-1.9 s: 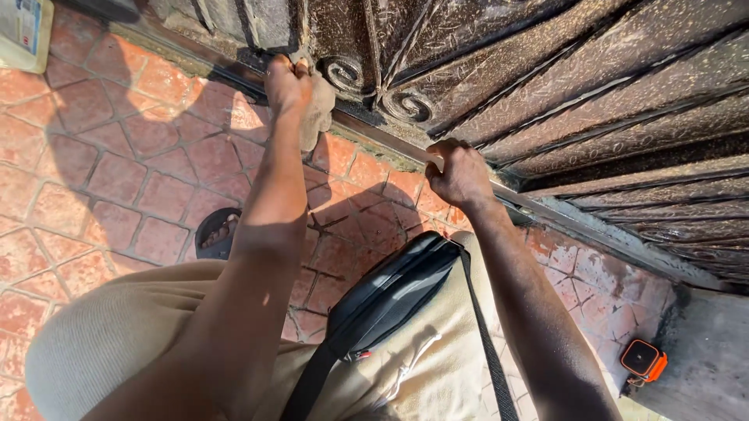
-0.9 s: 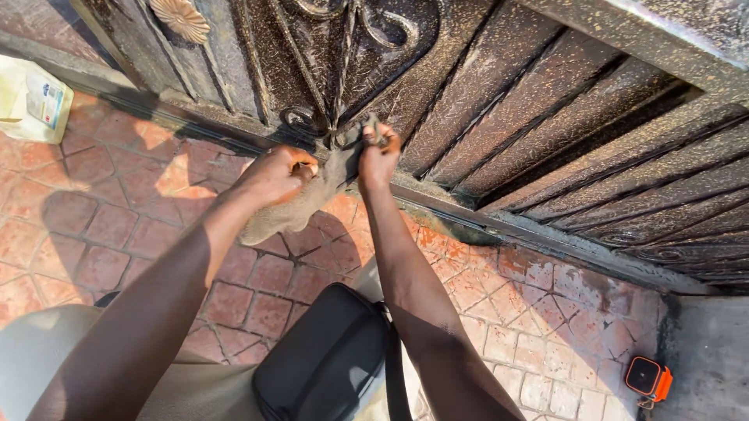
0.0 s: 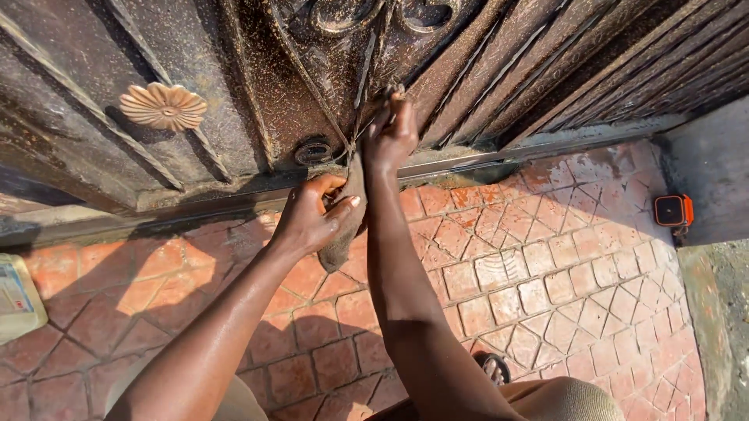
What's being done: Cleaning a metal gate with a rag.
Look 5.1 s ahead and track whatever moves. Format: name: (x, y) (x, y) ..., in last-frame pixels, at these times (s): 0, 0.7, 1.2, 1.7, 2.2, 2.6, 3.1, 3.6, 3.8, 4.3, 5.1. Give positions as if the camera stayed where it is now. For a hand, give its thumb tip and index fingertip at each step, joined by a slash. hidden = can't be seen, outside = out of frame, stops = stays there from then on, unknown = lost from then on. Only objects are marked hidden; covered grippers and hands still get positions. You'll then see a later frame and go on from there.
gray-brown rag: (353, 193) (58, 131) outside outside (39, 181) outside (57, 170) (97, 201) (105, 176) (85, 158) (30, 184)
left hand: (353, 201)/(344, 188) outside outside outside outside outside (36, 151)/(71, 147) (114, 193)/(114, 152) (133, 204)/(119, 166) (102, 173)/(105, 138) (53, 194)/(29, 180)
right hand: (395, 106)/(389, 101) (209, 61)/(218, 45) outside (79, 35)/outside (103, 76)/(110, 60) (36, 53)/(23, 64) (115, 85)/(99, 61) (2, 59)/outside (29, 93)/(111, 28) (8, 49)/outside outside/(16, 2)

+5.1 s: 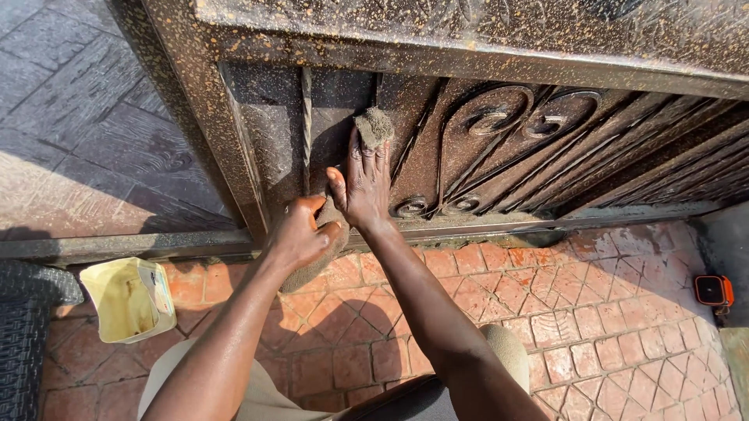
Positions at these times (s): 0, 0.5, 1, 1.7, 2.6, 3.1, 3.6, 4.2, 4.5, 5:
gray-brown rag: (334, 220) (333, 220) (348, 221) (362, 202) (357, 203) (368, 213) (368, 225) (377, 236) (367, 228) (378, 216)
left hand: (337, 226)/(320, 216) (337, 239)/(324, 234) (343, 239)/(339, 215) (363, 225)/(349, 217) (347, 223)/(339, 202) (365, 231)/(356, 202) (371, 245)/(364, 233) (370, 258)/(366, 247) (366, 244)/(357, 237) (373, 228)/(368, 211)
right hand: (331, 164)/(361, 121) (337, 173)/(355, 141) (366, 169)/(364, 147) (389, 136)/(379, 120) (373, 150)/(367, 123) (392, 158)/(387, 127) (360, 183)/(399, 130) (355, 188)/(399, 145) (351, 173)/(402, 140) (389, 162)/(388, 146)

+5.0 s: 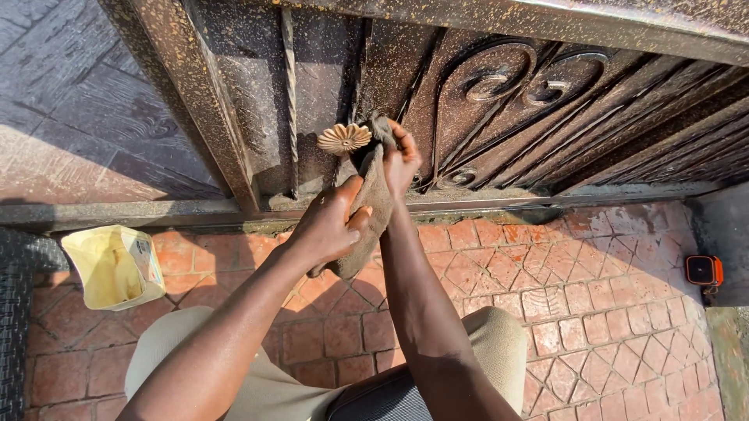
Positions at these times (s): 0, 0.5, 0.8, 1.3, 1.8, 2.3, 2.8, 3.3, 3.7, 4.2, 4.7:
gray-brown rag: (372, 196) (379, 190) (369, 209) (369, 213) (368, 214) (369, 210) (350, 224) (366, 205) (365, 220) (357, 226) (349, 238)
left hand: (366, 209)/(360, 191) (368, 216)/(360, 198) (362, 220)/(353, 211) (364, 223)/(354, 212) (361, 219)/(350, 208) (357, 223)/(351, 210) (345, 228)/(344, 207) (348, 229)/(345, 202) (355, 242)/(359, 221) (348, 250)/(352, 229) (342, 246)/(347, 224)
right hand: (384, 138)/(384, 120) (413, 115)/(396, 103) (399, 149)/(384, 137) (393, 151)/(397, 139) (393, 151)/(394, 144) (393, 148)/(395, 153) (370, 171)/(368, 182) (399, 132)/(386, 127) (376, 157)/(371, 148) (370, 165)/(361, 165) (358, 170)/(353, 170)

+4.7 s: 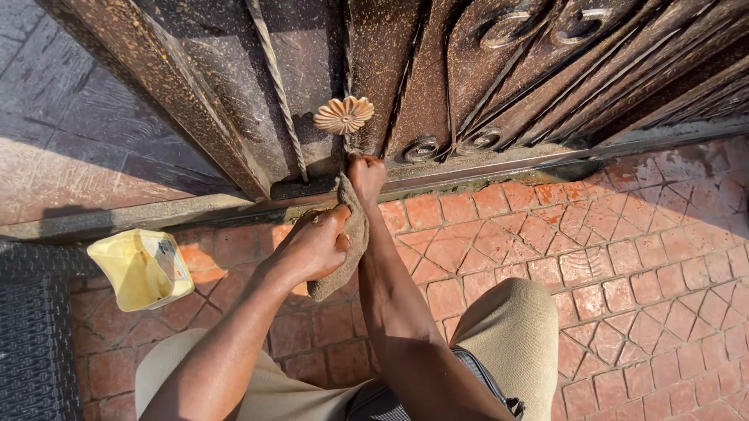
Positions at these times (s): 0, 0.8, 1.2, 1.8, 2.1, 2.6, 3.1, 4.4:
gray-brown rag: (353, 225) (353, 185) (344, 196) (347, 200) (349, 204) (338, 198) (343, 193) (347, 178)
left hand: (341, 236)/(345, 210) (335, 223)/(338, 207) (332, 226)/(334, 209) (330, 222)/(336, 202) (331, 225)/(339, 207) (329, 222)/(333, 208) (332, 224)/(335, 207) (325, 207)/(330, 199)
right hand: (360, 149)/(355, 149) (374, 121)/(374, 118) (373, 143)/(375, 141) (376, 143)/(376, 143) (371, 158)/(374, 161) (354, 166)/(358, 164) (355, 162)/(361, 154) (374, 136)/(373, 135)

